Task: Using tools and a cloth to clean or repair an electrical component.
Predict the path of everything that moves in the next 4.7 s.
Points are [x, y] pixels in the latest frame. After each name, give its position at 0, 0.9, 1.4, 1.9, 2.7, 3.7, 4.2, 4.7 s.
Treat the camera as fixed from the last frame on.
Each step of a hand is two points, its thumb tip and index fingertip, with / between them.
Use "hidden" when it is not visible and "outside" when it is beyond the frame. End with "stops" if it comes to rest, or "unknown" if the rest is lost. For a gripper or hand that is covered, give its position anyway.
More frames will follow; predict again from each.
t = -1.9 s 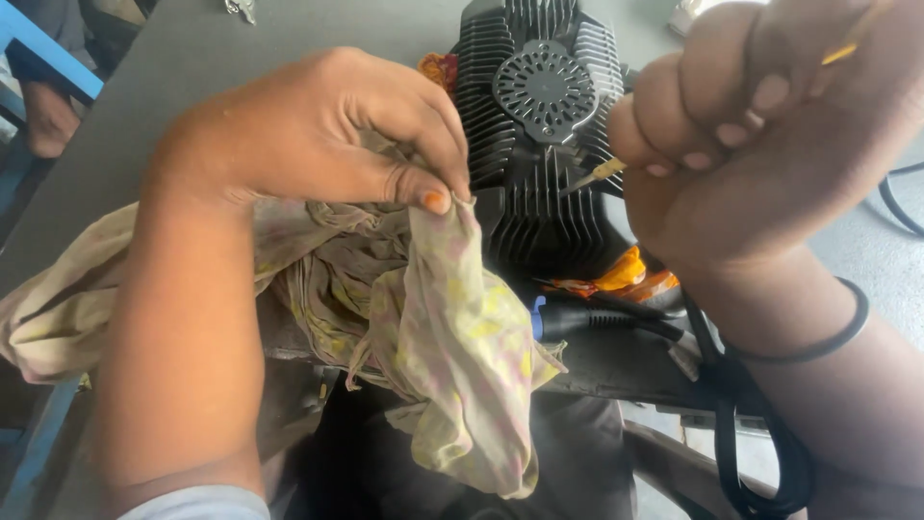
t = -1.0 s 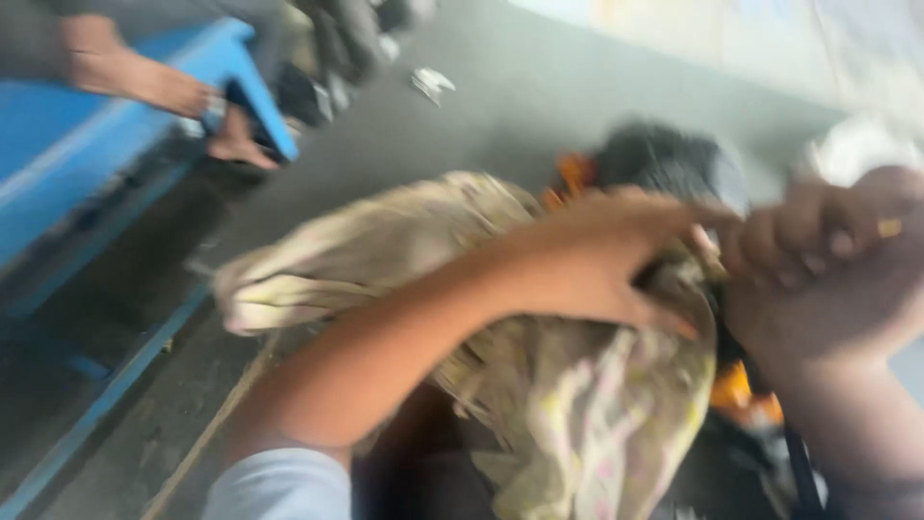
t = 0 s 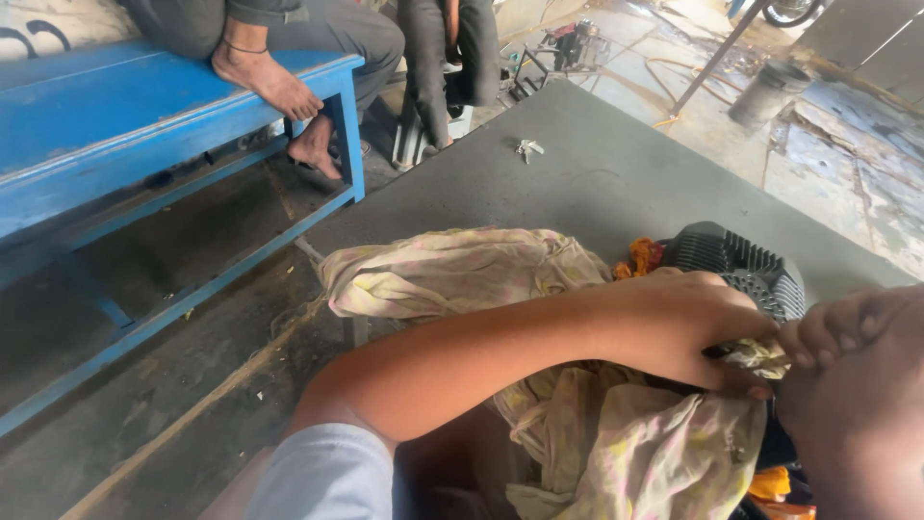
floral patterned cloth: [614, 412] [611, 412] [614, 409] [576, 399] [576, 399] [609, 397] [602, 402] [595, 406]
thin yellow stick tool with metal tip: hidden hidden hidden hidden [880, 335] [776, 219] [801, 237] [827, 256]
left hand: [753, 401]/[781, 356] [763, 409]/[766, 362] [761, 411]/[765, 360] [686, 289]/[703, 277] [659, 216]/[682, 189] [656, 321]/[679, 306] unknown
right hand: [894, 327]/[869, 351] outside/[867, 333] [884, 320]/[851, 344] unknown

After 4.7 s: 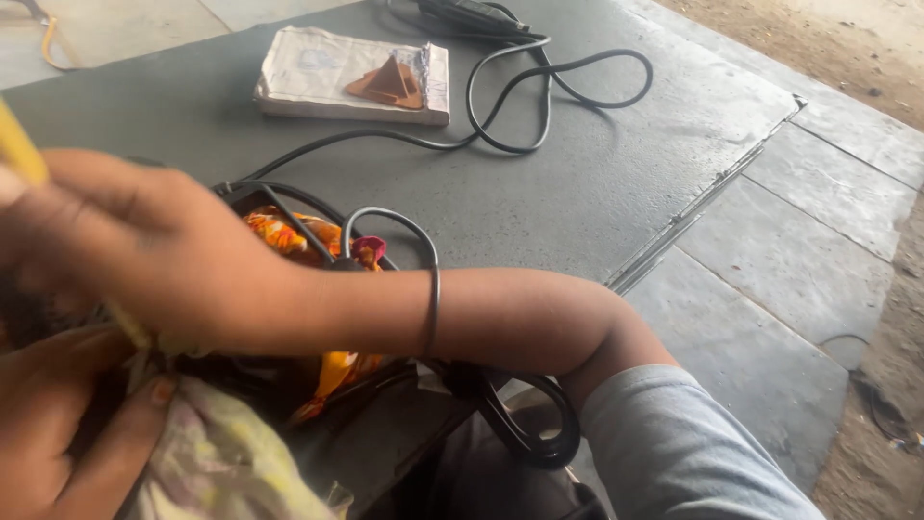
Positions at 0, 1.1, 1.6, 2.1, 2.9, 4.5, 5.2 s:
floral patterned cloth: [224, 462] outside outside outside outside outside outside
thin yellow stick tool with metal tip: [36, 173] hidden hidden [261, 199] [142, 243] [363, 190] [367, 170]
left hand: [101, 390]/[96, 332] [143, 456]/[184, 440] outside/[2, 412] [163, 447]/[134, 433] [187, 449]/[126, 419] [271, 462]/[167, 399] [273, 423]/[247, 380]

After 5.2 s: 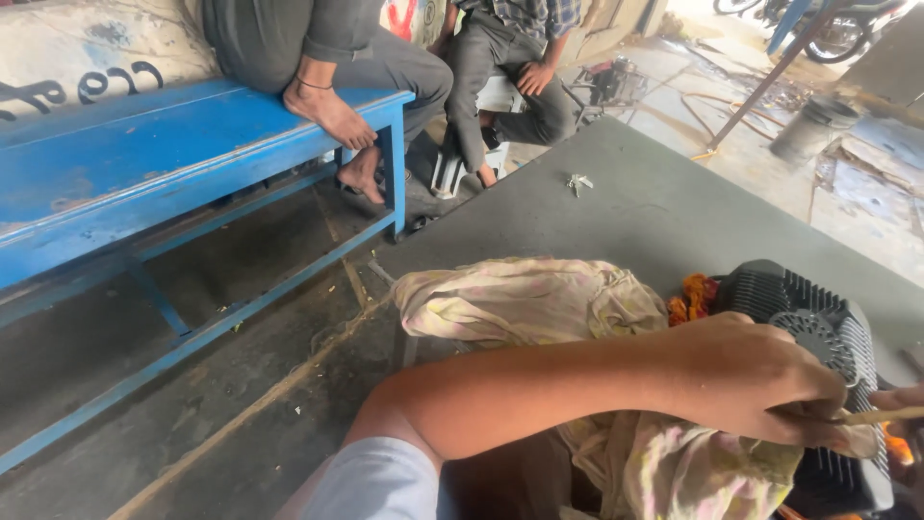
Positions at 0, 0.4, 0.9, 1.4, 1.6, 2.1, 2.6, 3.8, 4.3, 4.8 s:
floral patterned cloth: [657, 455] [646, 443] [639, 443] [607, 441] [567, 422] [547, 461] [547, 442] [594, 433] [565, 429] [561, 436]
thin yellow stick tool with metal tip: [888, 415] [904, 401] outside outside [918, 359] outside [919, 374] outside [901, 347] [885, 353]
left hand: [837, 456]/[809, 417] [826, 433]/[827, 420] [811, 429]/[811, 409] [804, 384]/[776, 369] [779, 385]/[748, 348] [774, 442]/[743, 401] [759, 413]/[734, 377] [784, 441]/[763, 410] [768, 412]/[747, 384] [779, 373]/[756, 350]

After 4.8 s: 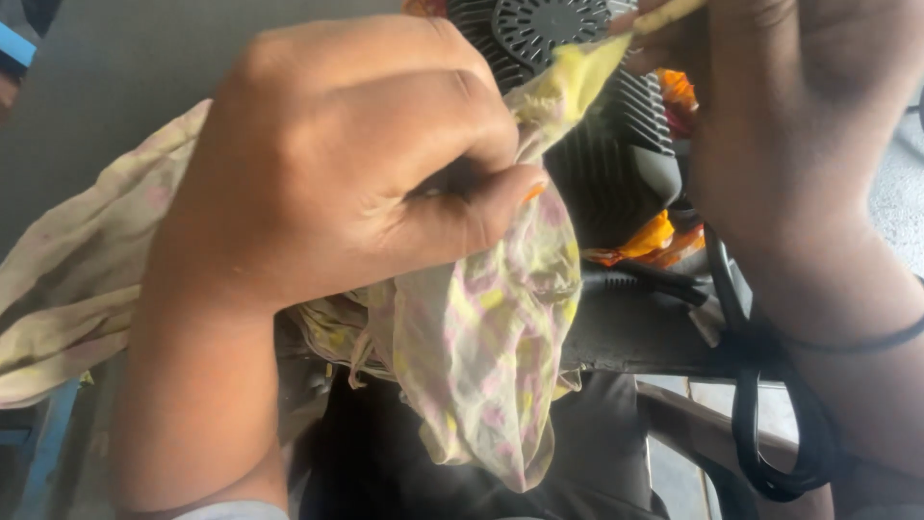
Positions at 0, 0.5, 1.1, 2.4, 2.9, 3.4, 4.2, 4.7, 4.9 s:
floral patterned cloth: [426, 303] [436, 337] [424, 280] [253, 232] [253, 232] [253, 232] [253, 232] [424, 368] [393, 304]
thin yellow stick tool with metal tip: [671, 12] [701, 30] [707, 36] [729, 63] hidden hidden outside outside outside
left hand: [519, 186]/[463, 176] [523, 231]/[478, 206] [513, 172]/[433, 131] [431, 39]/[396, 53] [395, 45]/[373, 50] [394, 54]/[369, 58] [403, 65]/[388, 61] [455, 146]/[436, 101] [346, 69]/[315, 39]
right hand: [738, 24]/[672, 67] [658, 65]/[645, 94] [593, 101]/[611, 105] [733, 67]/[704, 109] unknown

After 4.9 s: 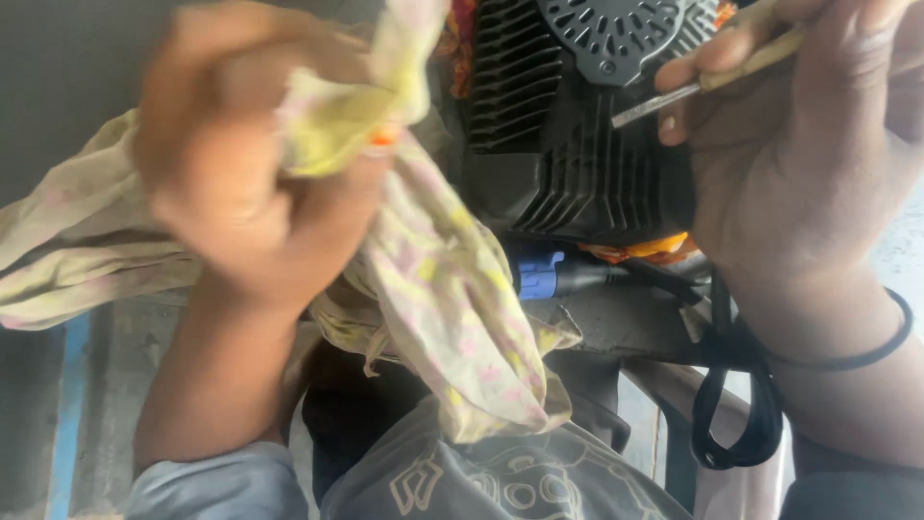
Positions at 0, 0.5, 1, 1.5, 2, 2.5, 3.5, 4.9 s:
floral patterned cloth: [404, 260] [303, 199] [317, 176] [296, 164] [307, 176] [304, 168] [313, 175] [319, 162]
thin yellow stick tool with metal tip: [765, 55] [739, 116] [855, 48] outside outside outside outside [864, 74]
left hand: [404, 102]/[374, 74] [550, 240]/[556, 212] [563, 227]/[573, 211] [541, 215]/[550, 183] [550, 214]/[538, 173] [555, 233]/[551, 195] [562, 253]/[558, 190] [564, 240]/[547, 188]
right hand: [721, 134]/[703, 129] [766, 123]/[727, 104] [750, 125]/[708, 118] [742, 108]/[711, 90] [692, 111]/[683, 110] [658, 121]/[659, 103] [732, 55]/[711, 65] [762, 98]/[745, 97]

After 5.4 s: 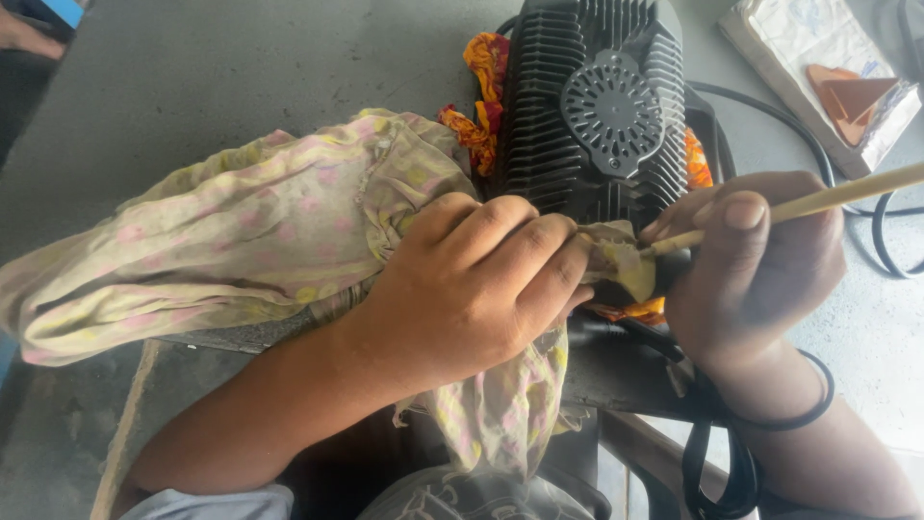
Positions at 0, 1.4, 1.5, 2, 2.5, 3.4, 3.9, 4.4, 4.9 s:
floral patterned cloth: [339, 231] [316, 243] [323, 247] [356, 232] [355, 231] [327, 267] [334, 262] [342, 257] [340, 210]
thin yellow stick tool with metal tip: [801, 207] [732, 217] [727, 235] [753, 225] [766, 229] [800, 52] [826, 101] [800, 152] [798, 141]
left hand: [577, 295]/[564, 251] [496, 216]/[488, 200] [514, 222]/[500, 211] [567, 282]/[567, 274] [581, 294]/[565, 257] [588, 281]/[569, 259] [597, 277]/[562, 248] [608, 297]/[583, 265] [602, 301]/[599, 267]
right hand: [748, 208]/[726, 207] [790, 231]/[743, 220] [788, 220]/[738, 213] [752, 222]/[727, 209] [726, 232]/[695, 213] [697, 128]/[693, 139] [699, 157]/[696, 156] [706, 166]/[702, 166] [758, 166]/[720, 179]

